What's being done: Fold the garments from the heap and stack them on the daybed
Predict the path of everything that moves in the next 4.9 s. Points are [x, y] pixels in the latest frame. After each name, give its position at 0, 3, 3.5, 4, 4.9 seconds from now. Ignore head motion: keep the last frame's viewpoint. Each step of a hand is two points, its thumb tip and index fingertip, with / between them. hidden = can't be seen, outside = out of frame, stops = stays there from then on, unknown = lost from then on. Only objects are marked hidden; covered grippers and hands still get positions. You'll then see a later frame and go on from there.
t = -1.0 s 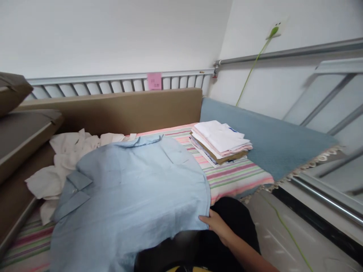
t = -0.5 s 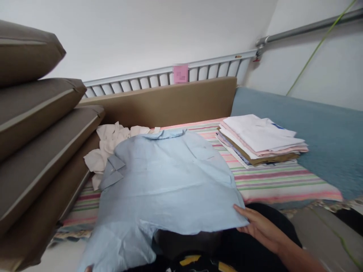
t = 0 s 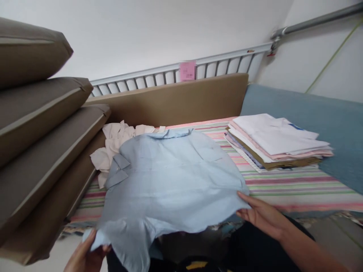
light blue collared shirt: [173, 184] [175, 167] [179, 170] [174, 168] [173, 164]
left hand: [100, 229]/[105, 233] [143, 198]/[139, 192] [139, 214]/[132, 213] unknown
right hand: [234, 194]/[232, 193] [214, 166]/[212, 159] [205, 163]/[204, 161] [207, 158]/[206, 158] [208, 157]/[207, 157]

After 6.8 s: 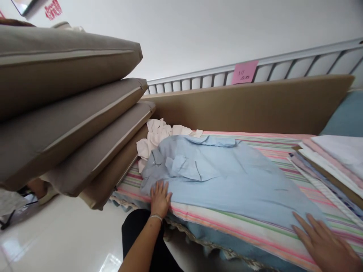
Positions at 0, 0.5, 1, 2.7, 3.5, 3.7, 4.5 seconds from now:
light blue collared shirt: [218, 175] [211, 175] [209, 171] [198, 172] [203, 173] [204, 172] [208, 175]
left hand: [169, 193]/[167, 183] [164, 186]/[159, 178] [165, 186]/[158, 178] [161, 191]/[157, 185] unknown

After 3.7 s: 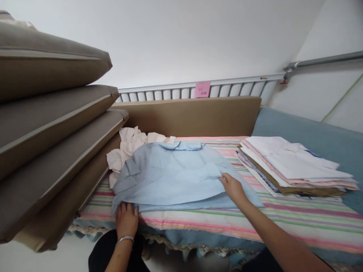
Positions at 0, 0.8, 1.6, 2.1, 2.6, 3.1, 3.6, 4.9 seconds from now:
light blue collared shirt: [177, 176] [180, 178] [176, 177] [176, 175] [168, 171] [166, 171] [166, 170] [179, 180]
left hand: [135, 207]/[131, 204] [146, 196]/[145, 188] [152, 198]/[150, 187] [178, 193]/[178, 182] [155, 163]/[151, 159] [144, 162]/[141, 159] [134, 158]/[135, 155] unknown
right hand: [220, 179]/[219, 178] [204, 188]/[204, 180] [203, 192]/[202, 182] [205, 180]/[203, 173] [171, 147]/[170, 142] [171, 145]/[172, 142] [171, 144]/[171, 145] [212, 154]/[217, 153]

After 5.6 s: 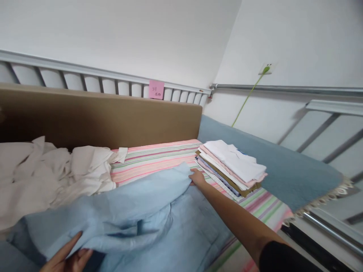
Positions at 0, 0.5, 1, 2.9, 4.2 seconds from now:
light blue collared shirt: [145, 227] [143, 234] [124, 246] [138, 229] outside
right hand: [190, 174]/[190, 167] [188, 178]/[186, 171] [125, 188]/[123, 186] [176, 174]/[178, 168] [168, 240]/[160, 249]

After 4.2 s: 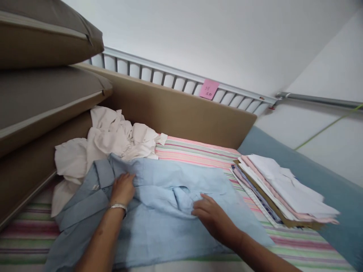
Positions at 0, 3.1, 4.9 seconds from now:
light blue collared shirt: [164, 215] [176, 209] [169, 205]
left hand: [128, 185]/[135, 175] [119, 155]/[118, 149] [141, 166]/[138, 162]
right hand: [199, 209]/[191, 212] [216, 174]/[217, 170] [215, 169]/[213, 169]

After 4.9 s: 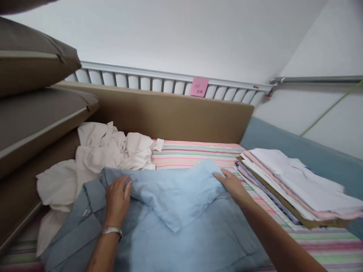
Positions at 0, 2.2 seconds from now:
light blue collared shirt: [167, 223] [169, 214]
left hand: [132, 182]/[130, 177] [144, 189]/[143, 180]
right hand: [214, 172]/[213, 173] [220, 177]/[219, 175]

